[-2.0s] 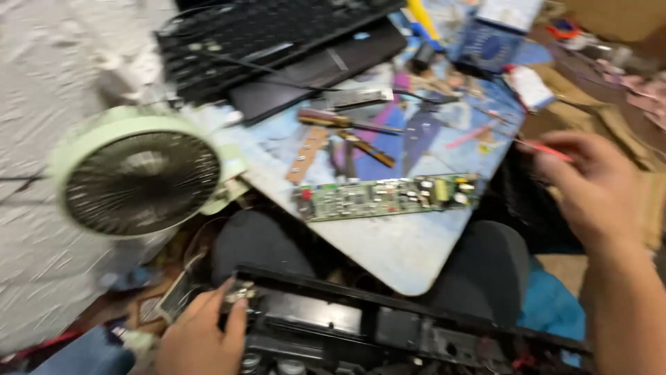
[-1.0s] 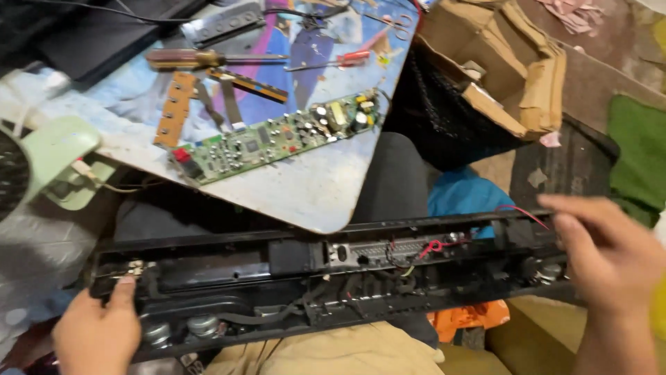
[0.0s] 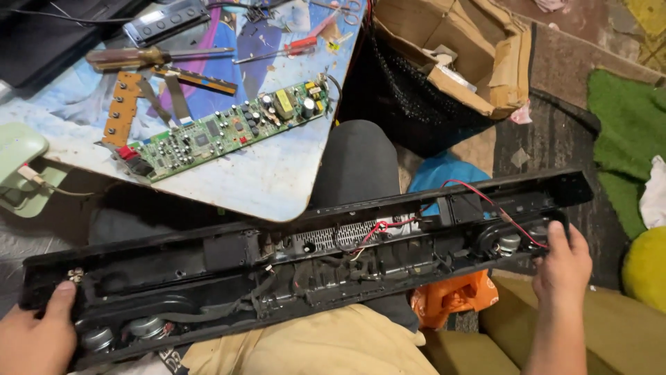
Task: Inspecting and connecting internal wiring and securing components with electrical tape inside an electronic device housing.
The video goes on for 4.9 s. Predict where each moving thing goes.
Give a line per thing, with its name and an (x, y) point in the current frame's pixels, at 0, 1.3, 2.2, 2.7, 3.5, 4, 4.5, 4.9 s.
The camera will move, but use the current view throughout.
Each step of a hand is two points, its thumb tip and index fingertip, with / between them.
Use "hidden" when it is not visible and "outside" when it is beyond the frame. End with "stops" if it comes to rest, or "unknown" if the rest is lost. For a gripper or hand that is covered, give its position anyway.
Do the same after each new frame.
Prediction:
long black soundbar housing: (312, 271) (327, 266) stops
red and black speaker wire: (453, 181) (453, 181) (464, 189) (459, 190) (453, 193) (454, 190) (455, 192) (462, 191)
thin white and black wire with foam sleeve: (250, 297) (255, 295) (263, 294) (265, 294) (257, 298) (262, 296) (262, 297) (261, 292)
left hand: (66, 282)/(57, 306) (354, 282)/(350, 281) (367, 293)/(366, 291) (352, 281)/(352, 278) (331, 264)/(340, 263) (343, 260)/(348, 245) (365, 267)/(368, 269) (364, 271)/(368, 275)
right hand: (556, 222)/(566, 223) (386, 281)/(385, 275) (384, 298)/(378, 297) (371, 268)/(366, 269) (360, 259)/(342, 243) (378, 274)/(373, 261) (371, 278)/(366, 273) (378, 266)/(375, 270)

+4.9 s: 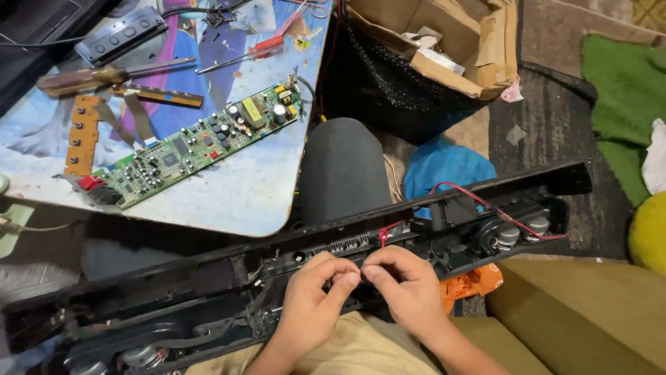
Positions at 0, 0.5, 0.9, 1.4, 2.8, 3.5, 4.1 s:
left hand: (354, 274)/(359, 277) (353, 270)/(357, 275) (357, 268)/(362, 267) (359, 270)/(364, 269) (350, 271)/(361, 252) (355, 265)/(358, 254) (363, 272)/(370, 267)
right hand: (368, 267)/(366, 272) (382, 274)/(382, 285) (408, 253)/(402, 256) (389, 256)/(383, 242) (379, 262)/(377, 264) (377, 267)/(375, 271) (375, 266)/(372, 268)

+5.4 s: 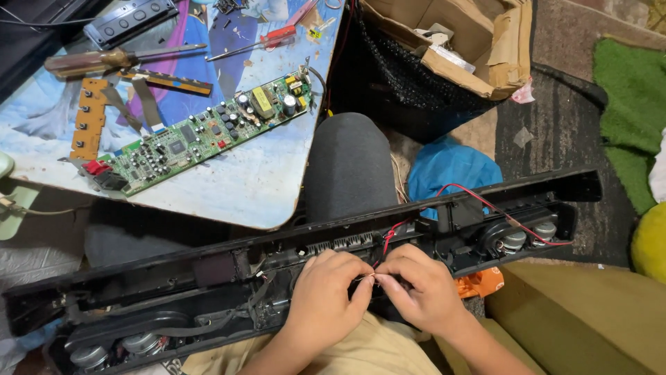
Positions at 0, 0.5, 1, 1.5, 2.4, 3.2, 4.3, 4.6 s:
left hand: (371, 279)/(371, 278) (375, 284)/(377, 279) (374, 281)/(375, 281) (377, 289)/(377, 293) (378, 284)/(378, 283) (383, 281)/(378, 279) (379, 278)/(377, 281) (380, 283)/(378, 285)
right hand: (382, 275)/(379, 275) (383, 277)/(385, 283) (399, 270)/(385, 269) (400, 288)/(387, 279) (398, 278)/(387, 271) (389, 278)/(391, 285) (399, 272)/(388, 257) (389, 287)/(392, 278)

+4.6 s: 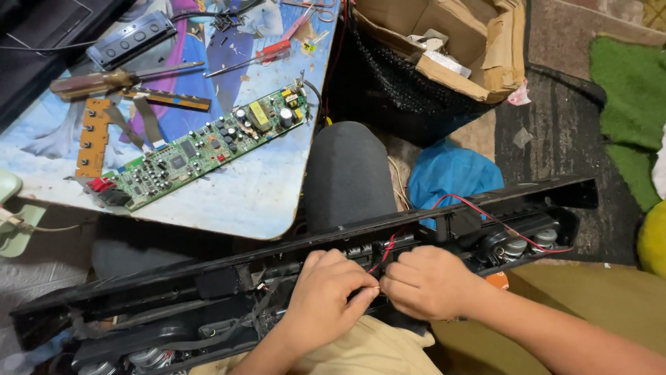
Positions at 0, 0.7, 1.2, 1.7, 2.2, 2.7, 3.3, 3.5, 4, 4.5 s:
left hand: (377, 290)/(375, 292) (375, 288)/(370, 294) (376, 291)/(378, 289) (375, 286)/(373, 291) (376, 289)/(376, 291) (376, 287)/(375, 289) (362, 278)/(367, 262) (358, 274)/(364, 268) (360, 278)/(365, 263) (357, 282)/(365, 261)
right hand: (385, 294)/(389, 285) (393, 285)/(380, 273) (394, 287)/(391, 299) (387, 283)/(383, 274) (394, 272)/(391, 281) (381, 286)/(385, 284) (379, 278)/(375, 274) (379, 281)/(378, 279) (375, 278)/(370, 277) (381, 272)/(378, 275)

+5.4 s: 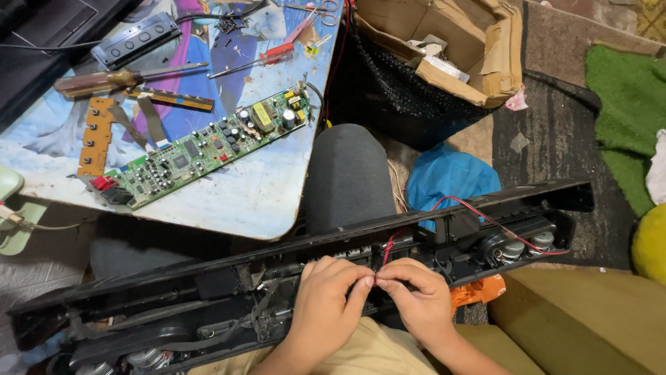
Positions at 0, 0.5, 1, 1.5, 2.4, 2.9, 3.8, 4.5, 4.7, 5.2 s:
left hand: (370, 279)/(373, 279) (368, 279)/(374, 277) (377, 283)/(377, 279) (375, 282)/(378, 289) (379, 289)/(379, 302) (376, 286)/(378, 299) (379, 288)/(373, 295) (383, 291)/(380, 295) stops
right hand: (379, 278)/(378, 280) (376, 280)/(372, 274) (384, 277)/(381, 277) (386, 277)/(384, 278) (391, 283)/(386, 291) (404, 287)/(384, 283) (384, 275)/(403, 300) (385, 280)/(402, 290) (399, 259)/(399, 285) (389, 287)/(389, 282)

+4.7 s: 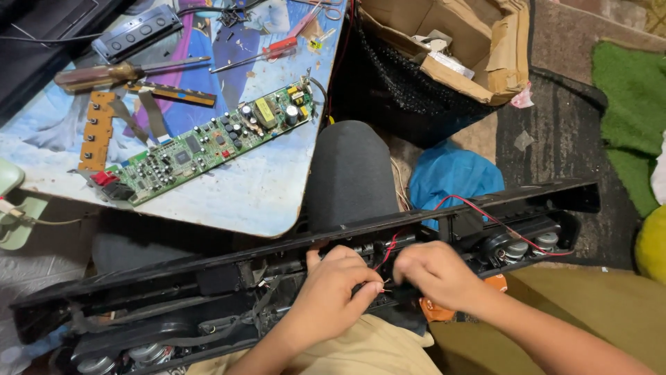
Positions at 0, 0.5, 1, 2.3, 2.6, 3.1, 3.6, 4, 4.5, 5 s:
right hand: (399, 258)/(398, 284) (389, 286)/(388, 281) (394, 289)/(387, 264) (389, 287)/(392, 276) (386, 273)/(404, 292) (395, 283)/(391, 270) (395, 268)/(417, 280) (401, 282)/(394, 275) (390, 269)/(409, 293) (405, 288)/(385, 275)

